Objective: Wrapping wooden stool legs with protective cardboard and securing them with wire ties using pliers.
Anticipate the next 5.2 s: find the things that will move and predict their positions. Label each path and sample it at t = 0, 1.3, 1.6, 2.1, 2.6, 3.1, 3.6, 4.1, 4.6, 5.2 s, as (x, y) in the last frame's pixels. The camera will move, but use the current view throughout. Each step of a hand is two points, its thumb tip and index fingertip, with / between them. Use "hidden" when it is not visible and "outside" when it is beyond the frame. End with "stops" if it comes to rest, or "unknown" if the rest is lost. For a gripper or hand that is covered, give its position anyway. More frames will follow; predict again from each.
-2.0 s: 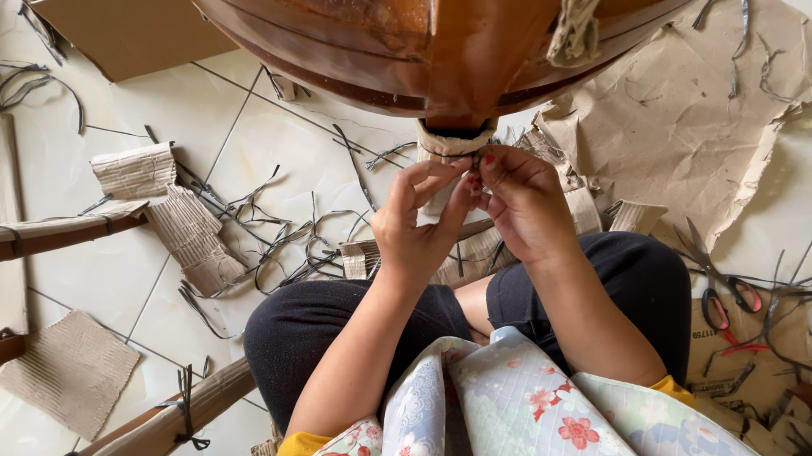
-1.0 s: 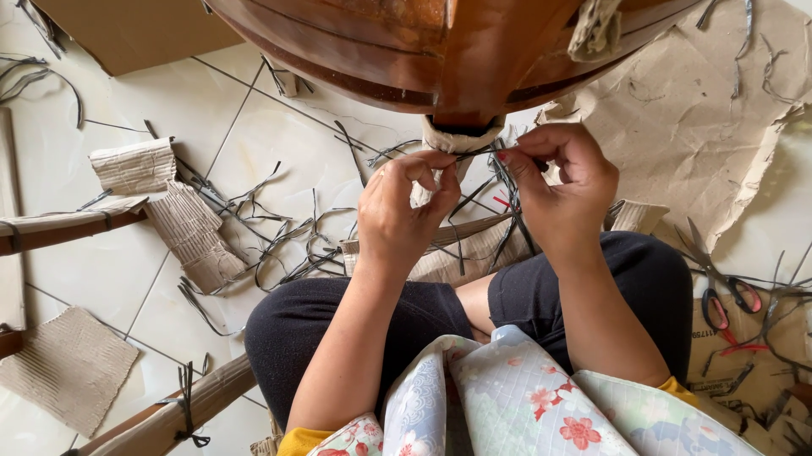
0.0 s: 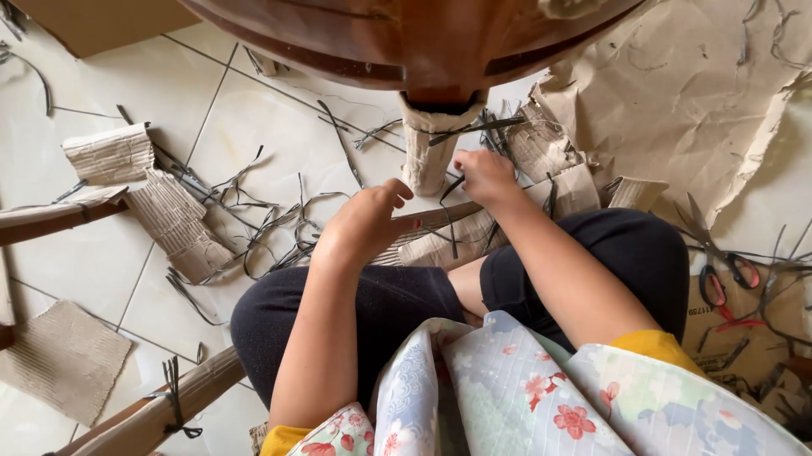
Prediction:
black tie strip: (453, 186) (418, 148) (434, 185) (442, 198) (436, 195) (430, 187) (428, 201) (434, 194) (431, 172) (433, 169)
left hand: (419, 231)/(404, 200) (370, 175)/(382, 173) (415, 206)/(415, 208) (443, 193)/(451, 184) (439, 190)/(437, 186) (436, 203)/(427, 200) (430, 210)/(432, 204) (431, 201)/(424, 195) (414, 198)/(407, 194) (430, 184)/(429, 185)
right hand: (466, 184)/(459, 170) (464, 145)/(466, 151) (467, 179)/(463, 176) (440, 215)/(440, 213) (449, 184)/(444, 184) (443, 177)/(446, 178) (434, 185)/(444, 188) (456, 179)/(449, 207) (479, 139)/(471, 168) (485, 131)/(473, 142)

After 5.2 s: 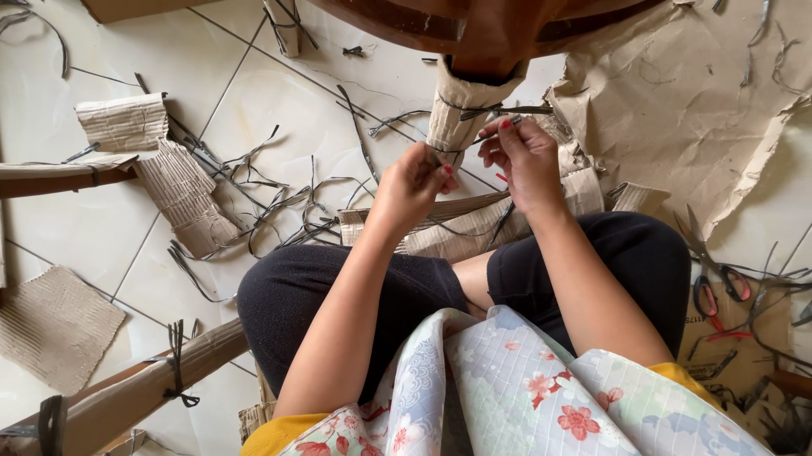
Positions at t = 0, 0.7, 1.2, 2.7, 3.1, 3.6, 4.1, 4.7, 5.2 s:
black tie strip: (457, 149) (468, 156) (474, 165) (455, 159) (456, 154) (460, 156) stops
left hand: (447, 168)/(447, 170) (465, 169)/(460, 158) (468, 161)/(465, 159) (460, 168)/(458, 164) (458, 169)/(460, 164) (458, 171)/(461, 161) (454, 175)/(461, 162) (453, 181)/(460, 160) (451, 174)/(459, 159)
right hand: (505, 122)/(491, 132) (490, 153)/(484, 153) (457, 196)/(454, 192) (457, 159)/(468, 157) (464, 159)/(473, 153) (466, 157)/(482, 138) (467, 157)/(475, 142) (471, 156)/(476, 140) (477, 161)/(490, 130)

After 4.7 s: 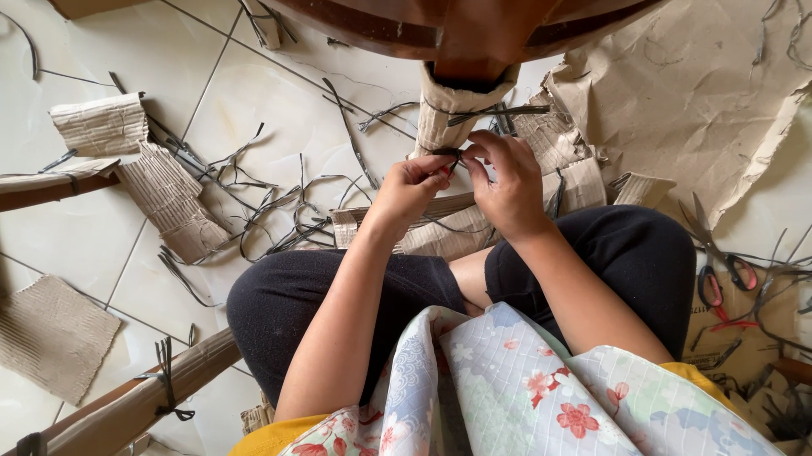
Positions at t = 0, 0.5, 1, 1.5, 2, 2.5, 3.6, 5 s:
round wooden stool: (476, 30) (476, 30) (476, 30) (476, 30) (475, 1) outside (456, 18) (456, 18)
cardboard sleeve: (453, 117) (453, 117) (453, 117) (453, 117) (449, 120) (445, 107) (430, 96) (430, 96)
black tie strip: (454, 153) (454, 151) (452, 152) (433, 147) stops
black tie strip: hidden hidden hidden hidden hidden hidden (508, 160) (415, 136)
left hand: (446, 177)/(453, 155) (442, 170)/(451, 154) (440, 174)/(446, 160) (425, 173)/(408, 135) (437, 166)/(422, 142) (436, 156)/(419, 124) (451, 216)/(443, 193) (387, 156)/(392, 146)
right hand: (463, 152)/(467, 135) (469, 157)/(482, 124) (469, 139)/(488, 116) (422, 184)/(443, 149) (418, 180)/(435, 145) (411, 176)/(425, 140) (510, 149)/(509, 153) (454, 129)/(465, 148)

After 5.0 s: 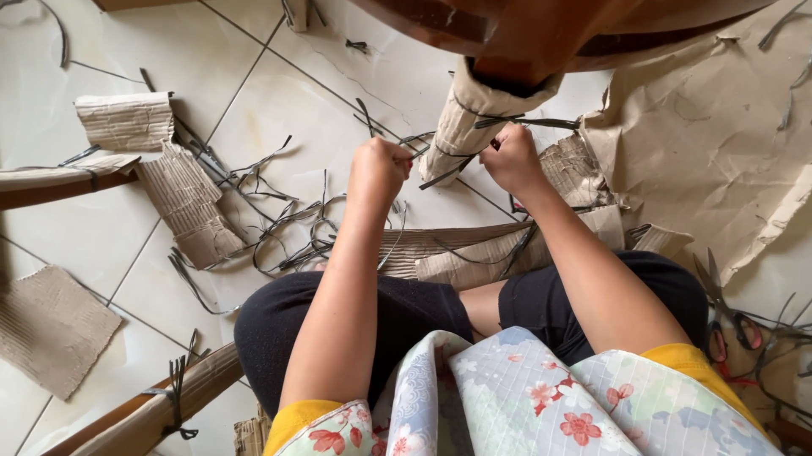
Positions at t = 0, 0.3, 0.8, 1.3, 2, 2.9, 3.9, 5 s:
black tie strip: (438, 149) (435, 176) (475, 193) (466, 193) (468, 188) (451, 185) (448, 174) (449, 169)
left hand: (408, 166)/(413, 156) (420, 217)/(426, 202) (461, 243)/(468, 239) (443, 201)/(444, 193) (457, 192)/(456, 193) (426, 168)/(440, 174) (388, 216)/(379, 213) (385, 197)/(399, 203)
right hand: (478, 146)/(488, 165) (481, 163)/(476, 179) (474, 200)/(474, 203) (459, 212)/(467, 204) (465, 186)/(482, 183) (462, 215)/(468, 203) (495, 196)/(491, 185) (502, 161)/(494, 158)

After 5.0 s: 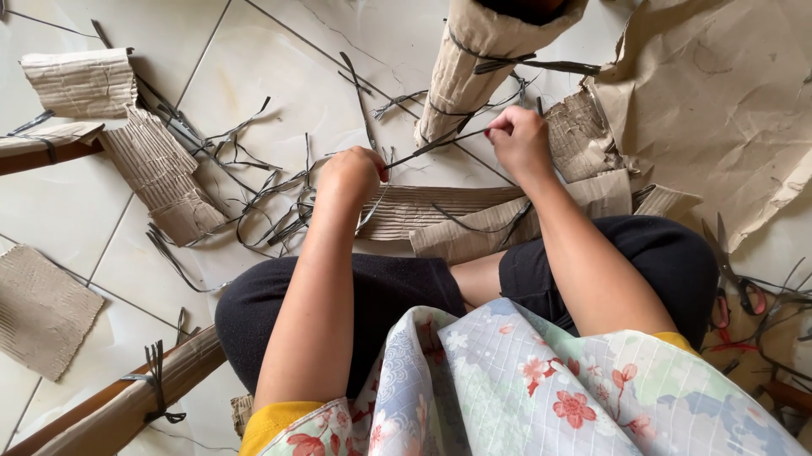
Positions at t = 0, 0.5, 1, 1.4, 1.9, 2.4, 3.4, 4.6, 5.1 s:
black tie strip: (438, 143) (447, 139) (450, 141) (463, 148) (458, 153) (458, 159) (466, 157) (464, 158) (459, 160)
left hand: (371, 175)/(386, 180) (436, 168)/(426, 155) (427, 157)/(436, 171) (446, 179)/(455, 183) (456, 175)/(460, 174) (460, 146)/(453, 148) (465, 154)/(456, 153) (465, 160)/(447, 151) (451, 153)/(449, 155)
right hand: (494, 134)/(485, 131) (472, 147)/(473, 123) (464, 134)/(464, 139) (466, 135)/(467, 139) (456, 153)/(462, 151) (454, 162)/(465, 162) (477, 161)/(475, 163) (461, 147)/(464, 140) (463, 150)/(458, 145)

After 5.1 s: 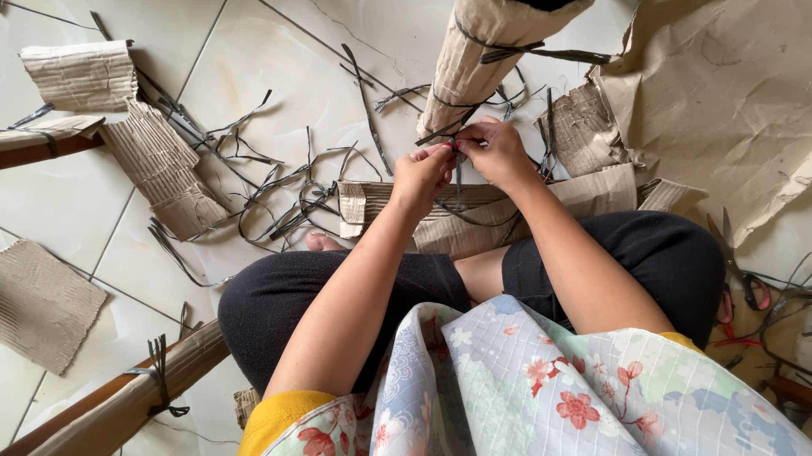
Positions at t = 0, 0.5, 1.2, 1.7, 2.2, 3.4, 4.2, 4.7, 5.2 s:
round wooden stool: (543, 4) (543, 4) (543, 4) (543, 4) (543, 4) (543, 4) outside outside outside
cardboard sleeve: (475, 61) (475, 61) (475, 61) (475, 61) (475, 61) (475, 61) (463, 78) (452, 58) (294, 14)
black tie strip: (457, 155) (455, 150) (455, 137) (452, 133) (454, 130) (454, 130) (454, 130) hidden hidden
left hand: (448, 148)/(446, 149) (447, 153)/(448, 151) (435, 143)/(441, 152) (429, 148)/(431, 162) (430, 189)/(420, 187) (452, 196)/(450, 199) (445, 151)/(418, 110) (463, 114)/(416, 84) (343, 86)/(313, 61)
right hand: (461, 144)/(456, 139) (450, 158)/(462, 179) (478, 143)/(474, 152) (470, 121)/(469, 136) (505, 155)/(516, 128) (481, 181)/(483, 189) (442, 139)/(444, 118) (431, 134)/(421, 117) (344, 132)/(341, 120)

